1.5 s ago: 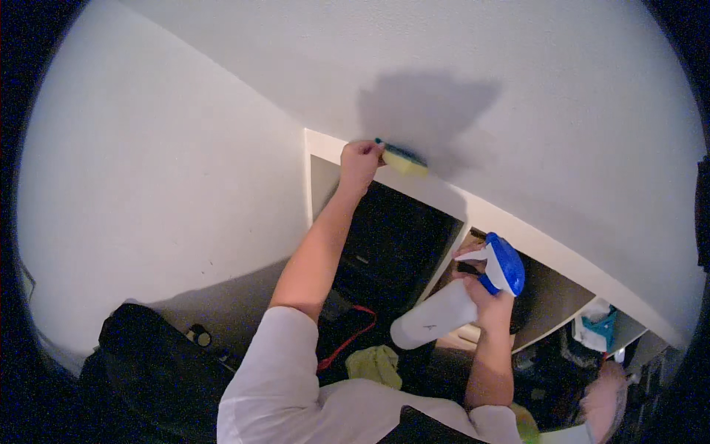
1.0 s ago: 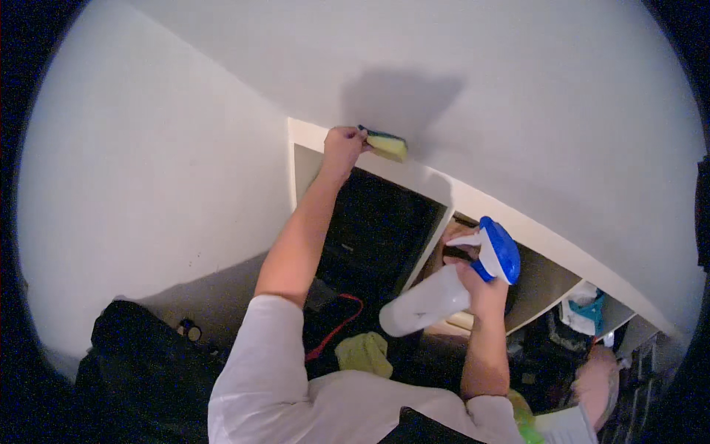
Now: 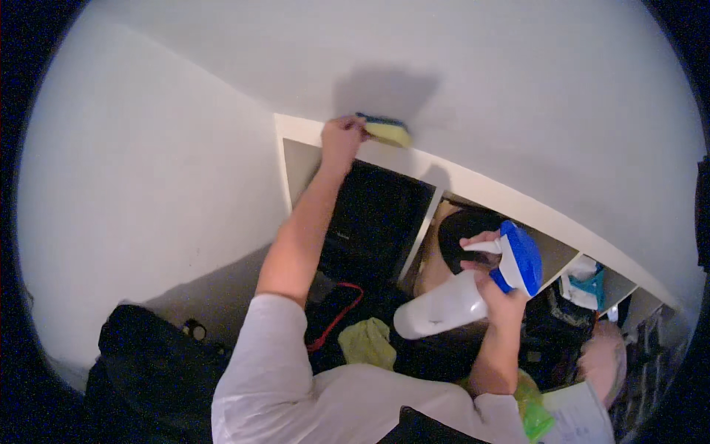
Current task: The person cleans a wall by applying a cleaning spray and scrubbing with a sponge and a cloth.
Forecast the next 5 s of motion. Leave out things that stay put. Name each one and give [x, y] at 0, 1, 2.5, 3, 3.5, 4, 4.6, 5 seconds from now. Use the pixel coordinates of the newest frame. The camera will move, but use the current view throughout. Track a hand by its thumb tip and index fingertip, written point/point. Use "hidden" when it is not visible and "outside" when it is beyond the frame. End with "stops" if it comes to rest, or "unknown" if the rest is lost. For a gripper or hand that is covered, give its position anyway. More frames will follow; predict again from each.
yellow and green sponge: [385, 131] [435, 133] [486, 146] [347, 130] [322, 140] [347, 138] stops
white spray bottle with blue top: [464, 296] [475, 304] [488, 313] [489, 308] [426, 260] [380, 208] [383, 216] [415, 231]
left hand: [364, 116]/[366, 121] [406, 117]/[408, 127] [460, 131]/[459, 139] [331, 120]/[332, 122] [308, 127]/[308, 129] [320, 128]/[319, 131] [327, 131]/[327, 132] [318, 121]/[317, 124]
right hand: [475, 274]/[491, 231] [486, 283]/[503, 235] [503, 290]/[521, 249] [507, 283]/[523, 252] [429, 241]/[432, 214] [366, 191]/[373, 162] [374, 199]/[382, 173] [406, 212]/[414, 189]

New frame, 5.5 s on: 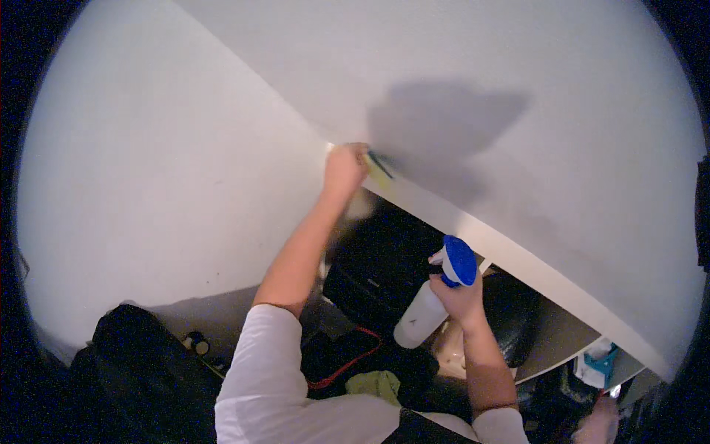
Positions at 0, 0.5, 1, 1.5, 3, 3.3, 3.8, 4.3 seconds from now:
yellow and green sponge: [378, 169] [325, 150] [340, 147] [333, 139] [329, 146] [349, 157] [342, 149] [363, 161]
white spray bottle with blue top: [434, 300] [427, 304] [391, 281] [372, 263] [409, 278] [412, 279] [415, 281] [421, 309]
left hand: [359, 154]/[359, 151] [309, 137]/[307, 136] [316, 140]/[316, 138] [327, 136]/[328, 135] [314, 130]/[314, 133] [325, 139]/[325, 140] [328, 140]/[327, 142] [343, 132]/[342, 134]
right hand: [434, 276]/[442, 255] [426, 280]/[434, 258] [389, 258]/[391, 238] [372, 243]/[378, 220] [409, 252]/[416, 229] [410, 255]/[418, 229] [422, 256]/[428, 223] [431, 277]/[446, 242]

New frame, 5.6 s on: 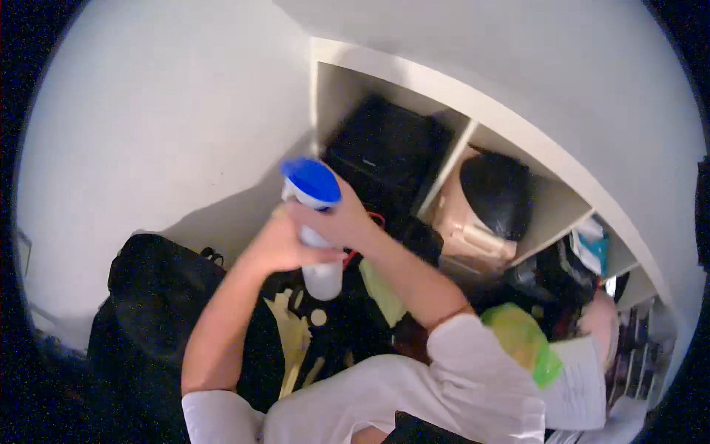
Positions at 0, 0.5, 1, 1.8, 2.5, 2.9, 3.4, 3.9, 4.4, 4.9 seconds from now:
yellow and green sponge: hidden [260, 179] [218, 164] [233, 172] [223, 138] [238, 140] [234, 135] [223, 146] [243, 162] [240, 173]
white spray bottle with blue top: [317, 235] [269, 215] [227, 206] [240, 209] [230, 181] [240, 181] [238, 178] [221, 184] [242, 203] [247, 217]
light green cloth: [383, 291] [389, 282] outside [368, 54] [435, 237] [449, 206] [499, 86] [307, 19] [354, 50] [268, 21]
left hand: [330, 253]/[328, 206] [258, 187]/[255, 182] [228, 182]/[215, 171] [240, 191]/[228, 184] [229, 149]/[223, 140] [236, 150]/[230, 140] [231, 149]/[227, 139] [230, 163]/[220, 154] [250, 184]/[241, 172] [232, 191]/[228, 176]
right hand: [292, 209]/[300, 171] [378, 255]/[382, 235] outside [329, 56]/[319, 49] [434, 193]/[425, 201] [492, 219]/[471, 190] [468, 88]/[504, 75] [301, 41]/[293, 20] [350, 76]/[345, 56] [291, 30]/[267, 19]

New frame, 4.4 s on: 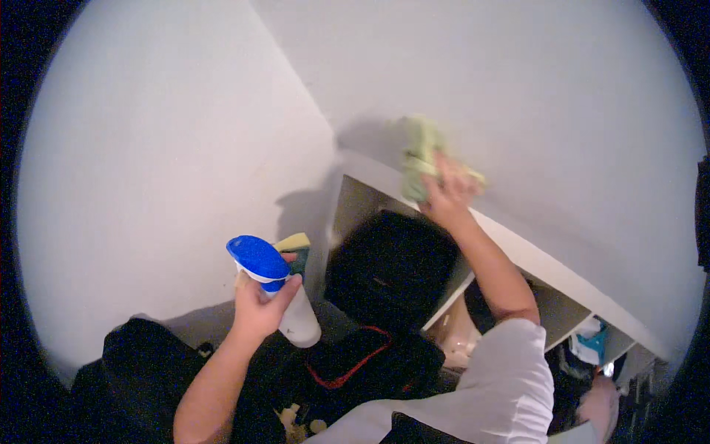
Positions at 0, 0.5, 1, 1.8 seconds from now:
yellow and green sponge: [295, 253] [289, 264] [329, 269] [457, 426]
white spray bottle with blue top: [282, 296] [282, 311] [305, 324] outside
light green cloth: [430, 162] [371, 107] hidden [590, 347]
left hand: [297, 279]/[290, 263] [275, 280]/[274, 261] [318, 286]/[320, 264] outside/[432, 407]
right hand: [421, 190]/[425, 168] [390, 128]/[369, 104] unknown

